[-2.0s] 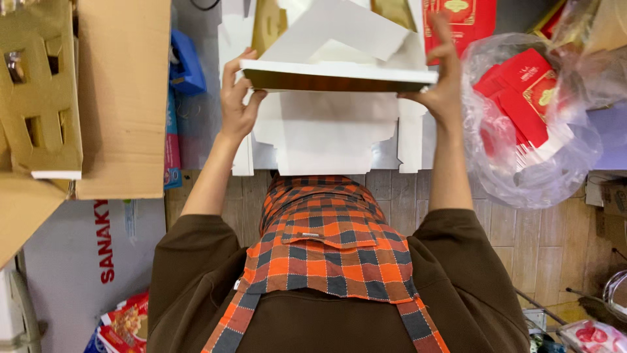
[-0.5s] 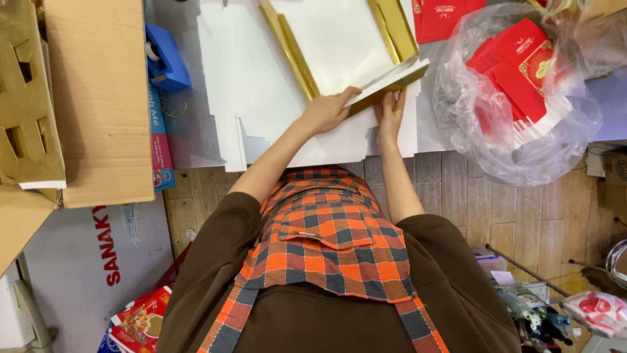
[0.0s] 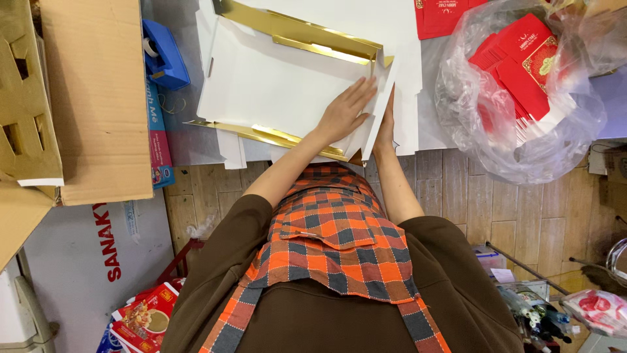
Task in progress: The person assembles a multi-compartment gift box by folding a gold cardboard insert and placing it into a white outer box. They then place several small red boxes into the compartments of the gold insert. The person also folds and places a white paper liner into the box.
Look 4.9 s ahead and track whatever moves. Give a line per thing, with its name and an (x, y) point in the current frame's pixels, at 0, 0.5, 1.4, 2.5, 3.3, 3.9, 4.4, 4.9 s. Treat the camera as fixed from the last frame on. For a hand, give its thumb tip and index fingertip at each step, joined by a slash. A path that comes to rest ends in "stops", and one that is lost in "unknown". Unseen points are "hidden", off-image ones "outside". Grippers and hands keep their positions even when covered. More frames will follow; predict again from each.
gold and white cardboard box tray: (292, 86) (281, 90) (290, 121) (310, 122) (306, 118) (304, 91) (294, 67) (303, 76)
left hand: (367, 115)/(373, 89) (326, 91)/(339, 89) (311, 44)/(330, 22) (244, 54)/(242, 57) (248, 54)/(248, 56) (249, 163)/(260, 146) (265, 103)/(271, 87) (293, 180)/(314, 126)
right hand: (386, 98)/(390, 82) (331, 104)/(372, 78) (351, 75)/(344, 34) (350, 42)/(345, 40) (344, 45)/(336, 36) (376, 141)/(350, 139) (349, 139)/(356, 128) (358, 139)/(356, 135)

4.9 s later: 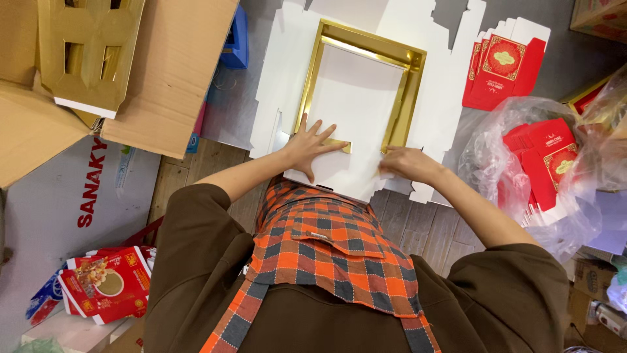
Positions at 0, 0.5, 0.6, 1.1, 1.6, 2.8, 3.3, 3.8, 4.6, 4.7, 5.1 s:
gold and white cardboard box tray: (355, 98) (354, 87) (353, 86) (358, 86) (356, 85) (356, 86) (363, 87) (386, 90) (383, 61) (377, 63) (390, 96)
left hand: (310, 187)/(348, 145) (338, 118)/(331, 118) (339, 118)/(330, 118) (338, 121)/(333, 119) (339, 124)/(346, 117) (310, 126)/(305, 111) (291, 135)/(296, 124) (329, 124)/(331, 113) (303, 71)/(295, 61) (310, 65)/(299, 45) (330, 116)/(323, 50)
right hand: (384, 171)/(383, 167) (355, 119)/(364, 123) (359, 115)/(366, 121) (358, 124)/(360, 121) (354, 129)/(354, 120) (348, 133)/(351, 130) (360, 129)/(367, 130) (389, 136)/(393, 124) (448, 97)/(452, 83) (447, 80)/(465, 72) (468, 101)/(486, 98)

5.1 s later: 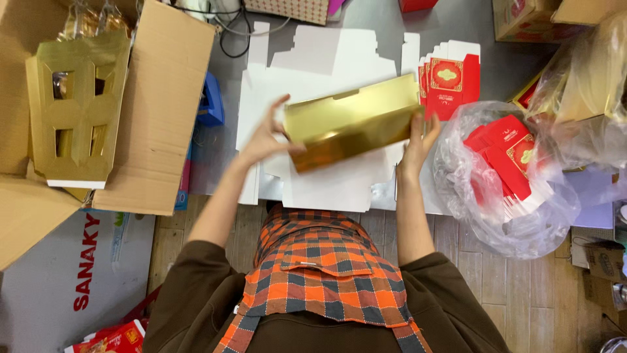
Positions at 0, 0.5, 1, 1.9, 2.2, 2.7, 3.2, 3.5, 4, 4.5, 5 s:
gold and white cardboard box tray: (351, 123) (325, 163) (310, 167) (295, 165) (300, 157) (317, 171) (318, 177) stops
left hand: (301, 149)/(284, 95) (372, 219)/(383, 181) (357, 176)/(352, 147) (312, 127)/(324, 114) (300, 104)/(302, 95) (281, 122)/(283, 123) (280, 131)/(284, 123) (279, 129)/(284, 121) (283, 130)/(286, 123) (286, 128)/(288, 125) (275, 134)/(280, 127)
right hand: (418, 115)/(434, 110) (382, 140)/(369, 142) (355, 154)/(353, 143) (324, 150)/(333, 129) (336, 146)/(340, 123) (359, 126)/(354, 122) (365, 134)/(362, 133) (363, 140)/(364, 133) (363, 133)/(363, 131) stops

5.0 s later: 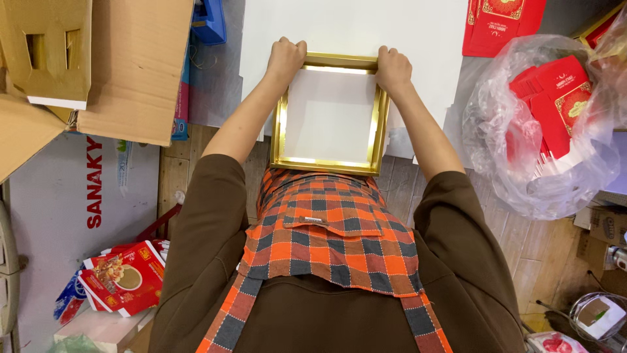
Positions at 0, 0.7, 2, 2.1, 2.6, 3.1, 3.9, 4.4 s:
gold and white cardboard box tray: (330, 114) (332, 102) (107, 33) (48, 44) (21, 39) (326, 25) (340, 43) (340, 43)
gold insert with four windows: (51, 29) (51, 29) (51, 29) (51, 29) (51, 29) (51, 29) (318, 35) (314, 95)
left hand: (286, 59)/(293, 51) (292, 129)/(270, 108) (162, 148)/(128, 113) (111, 158)/(75, 128) (88, 165)/(42, 144) (114, 87)/(76, 60) (358, 142)/(356, 104) (360, 56)/(359, 2)
right hand: (385, 70)/(385, 60) (375, 132)/(388, 111) (211, 120)/(234, 52) (158, 135)/(183, 53) (139, 136)/(151, 77) (346, 116)/(368, 95) (358, 63)/(353, 43) (375, 97)/(366, 80)

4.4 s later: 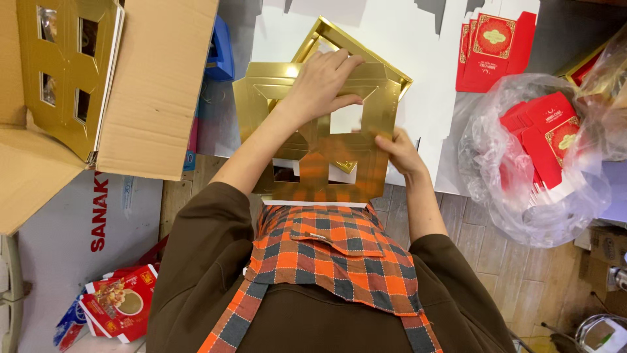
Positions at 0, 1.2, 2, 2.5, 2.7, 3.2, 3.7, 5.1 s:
gold insert with four windows: (318, 132) (321, 145) (357, 127) (326, 144) (330, 143) (342, 144) (345, 143) (325, 96)
left hand: (361, 102)/(360, 57) (337, 106)/(336, 81) (345, 82)/(340, 65) (359, 103)/(344, 78) (361, 110)/(347, 91) (337, 109)/(328, 86) (329, 97)/(318, 85) (359, 103)/(351, 89)
right hand: (376, 135)/(366, 119) (384, 104)/(388, 99) (350, 88)/(358, 70) (386, 88)/(398, 60) (381, 96)/(387, 87) (405, 90)/(406, 94) (388, 112)/(402, 89) (389, 99)/(391, 105)

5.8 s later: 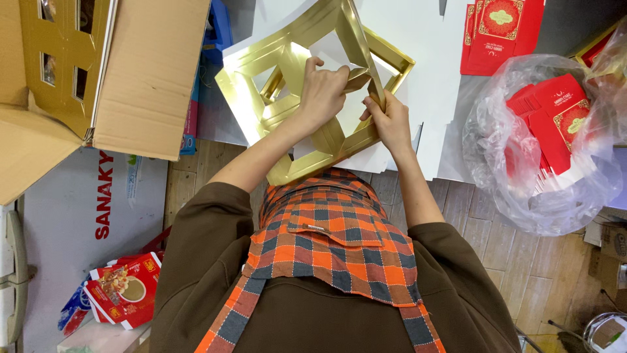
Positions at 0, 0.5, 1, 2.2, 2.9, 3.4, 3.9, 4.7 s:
gold insert with four windows: (306, 93) (309, 100) (320, 124) (333, 135) (330, 136) (329, 89) (320, 81) (328, 111)
left hand: (338, 89)/(341, 82) (341, 106)/(336, 112) (372, 134)/(366, 106) (326, 102)/(336, 58) (321, 74)/(312, 71) (343, 58)/(348, 14) (351, 81)/(349, 60) (358, 132)/(352, 132)
right hand: (367, 98)/(365, 103) (366, 94)/(393, 61) (381, 88)/(383, 81) (385, 92)/(397, 89) (364, 96)/(375, 83) (384, 61)/(394, 69) (379, 79)/(379, 85) (364, 95)/(381, 58)

